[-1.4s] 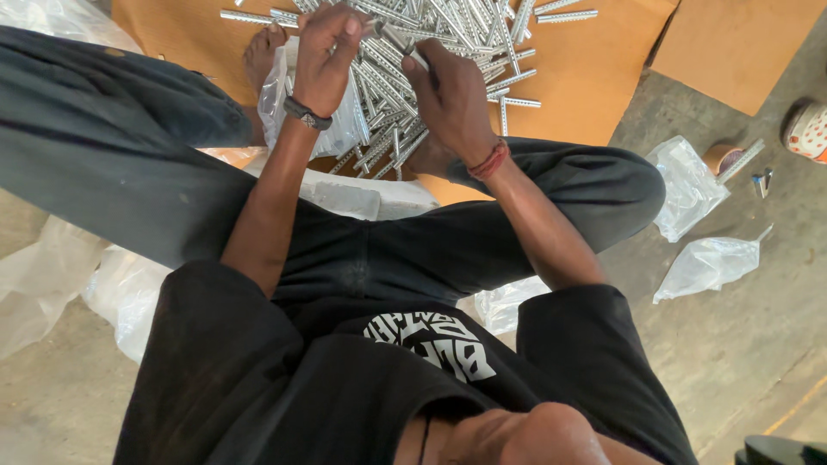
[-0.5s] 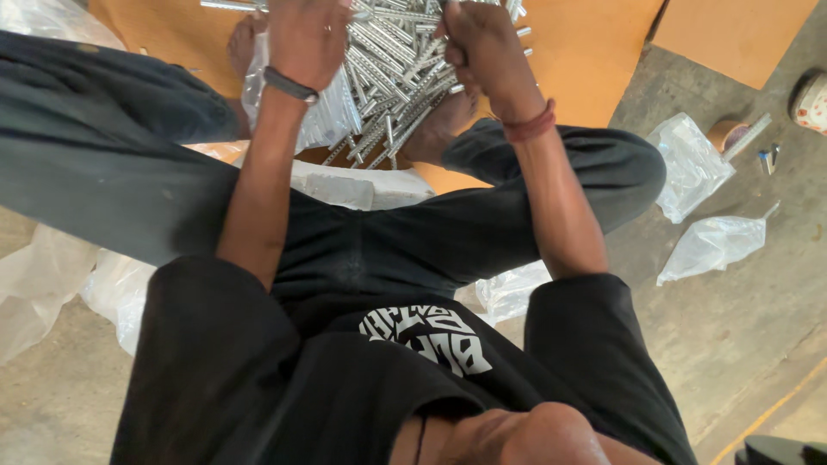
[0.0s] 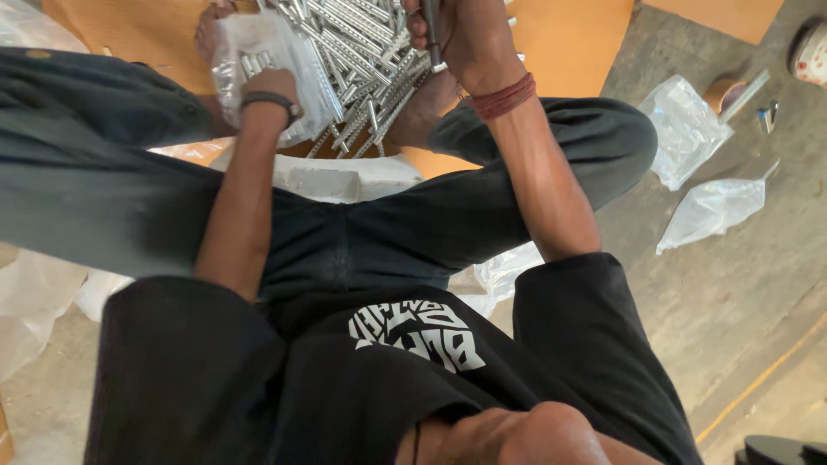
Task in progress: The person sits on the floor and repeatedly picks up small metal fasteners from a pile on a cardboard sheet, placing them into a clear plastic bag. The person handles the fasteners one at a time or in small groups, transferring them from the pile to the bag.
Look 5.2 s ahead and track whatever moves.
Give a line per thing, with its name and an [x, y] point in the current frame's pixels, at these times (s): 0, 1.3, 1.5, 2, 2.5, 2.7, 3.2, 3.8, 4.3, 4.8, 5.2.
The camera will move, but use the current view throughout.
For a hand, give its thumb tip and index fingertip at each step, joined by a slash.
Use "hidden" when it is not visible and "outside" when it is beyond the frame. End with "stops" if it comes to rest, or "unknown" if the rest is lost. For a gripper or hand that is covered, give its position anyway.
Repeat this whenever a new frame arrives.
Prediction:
dark metal hand tool: [433, 32] [390, 30] [367, 47] [313, 87] [338, 56] [349, 43] [340, 52] [388, 2] [396, 6] [395, 24] [394, 20]
ribbed silver metal rod: hidden hidden [234, 110] [243, 51] [291, 7] outside outside hidden hidden hidden hidden
left hand: [293, 102]/[283, 100] [284, 52]/[270, 51] [261, 71]/[246, 57] outside/[207, 16] outside outside outside outside [294, 66]/[284, 60] [302, 45]/[251, 27] [308, 68]/[289, 60]
right hand: outside outside/[368, 15] [374, 23]/[369, 40] [323, 100]/[329, 97] [354, 47]/[364, 63] [345, 46]/[361, 63] [340, 54]/[347, 74] outside/[387, 26] outside/[386, 9] outside/[373, 15] outside/[373, 8]

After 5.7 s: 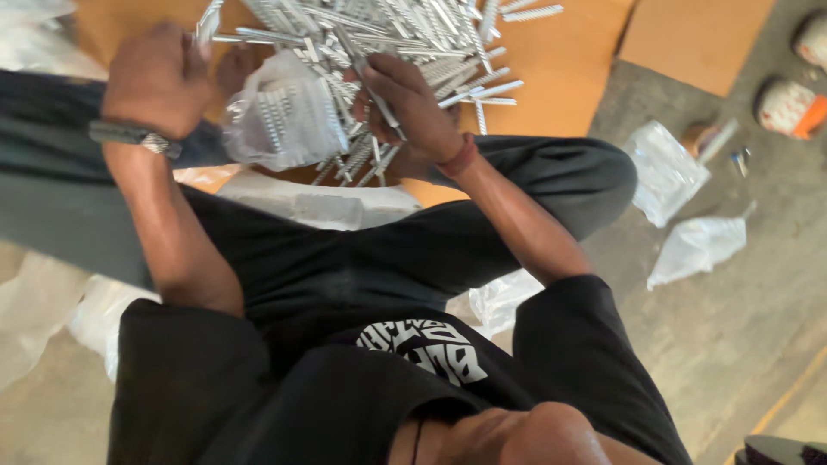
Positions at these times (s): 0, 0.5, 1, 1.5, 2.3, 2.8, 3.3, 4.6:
dark metal hand tool: [371, 88] [324, 102] [334, 91] [336, 123] [354, 111] [364, 103] [376, 101] [340, 134]
ribbed silver metal rod: [208, 23] [241, 32] [259, 38] [310, 28] hidden hidden hidden hidden
left hand: [209, 51]/[207, 60] [186, 2]/[210, 9] [204, 13]/[245, 21] outside/[281, 22] [297, 93]/[284, 86] [291, 97]/[278, 86] [271, 69]/[262, 57] outside/[243, 3]
right hand: [369, 69]/[349, 82] [325, 113]/[319, 119] [328, 102]/[332, 95] [343, 126]/[345, 149] [358, 71]/[335, 111] [372, 62]/[345, 95] [380, 68]/[355, 91] [344, 133]/[338, 155]

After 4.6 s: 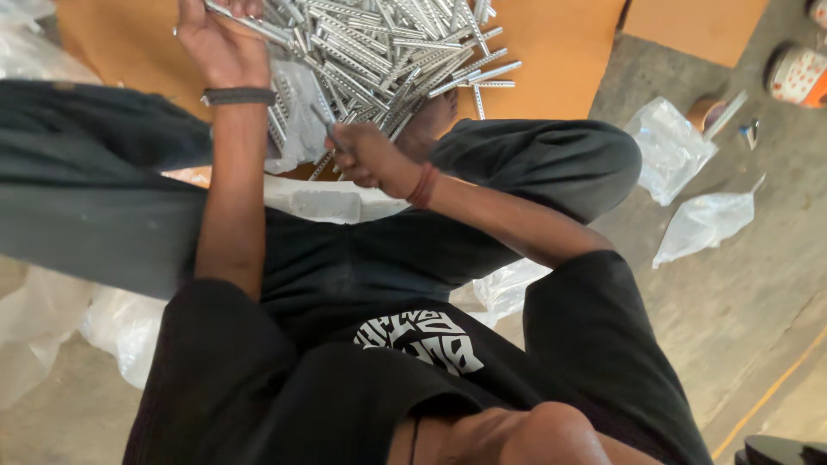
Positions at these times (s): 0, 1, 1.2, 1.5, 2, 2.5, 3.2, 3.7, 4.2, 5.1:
dark metal hand tool: [329, 129] [313, 128] [302, 122] [300, 120] [337, 96] [317, 11] outside [356, 8] [302, 121] [292, 162]
left hand: outside [298, 106]/[276, 72] [295, 93]/[280, 82] [311, 92]/[299, 97] [269, 114]/[250, 101] outside outside outside outside [292, 146]/[282, 139]
right hand: [334, 128]/[330, 152] [319, 137]/[318, 155] [309, 132]/[309, 149] [309, 137]/[296, 101] [331, 98]/[329, 115] [323, 28]/[337, 52] [337, 0]/[339, 31] [351, 14]/[354, 40] [312, 112]/[318, 146] [298, 168]/[307, 180]

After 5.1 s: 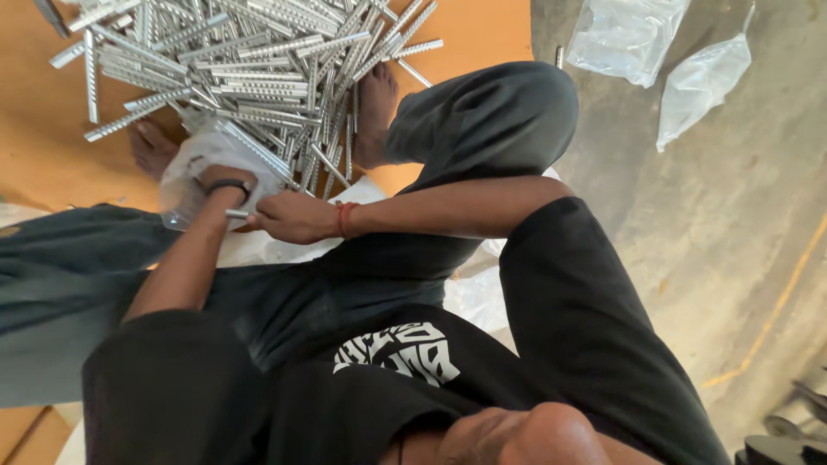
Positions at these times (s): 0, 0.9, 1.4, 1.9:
dark metal hand tool: [243, 216] [186, 180] [175, 94] [181, 110]
ribbed silver metal rod: hidden hidden [51, 16] [50, 50]
left hand: [248, 187]/[236, 184] [145, 184]/[118, 167] outside outside
right hand: [250, 220]/[267, 224] [208, 194]/[211, 191] [192, 110]/[212, 135] [176, 112]/[210, 127]

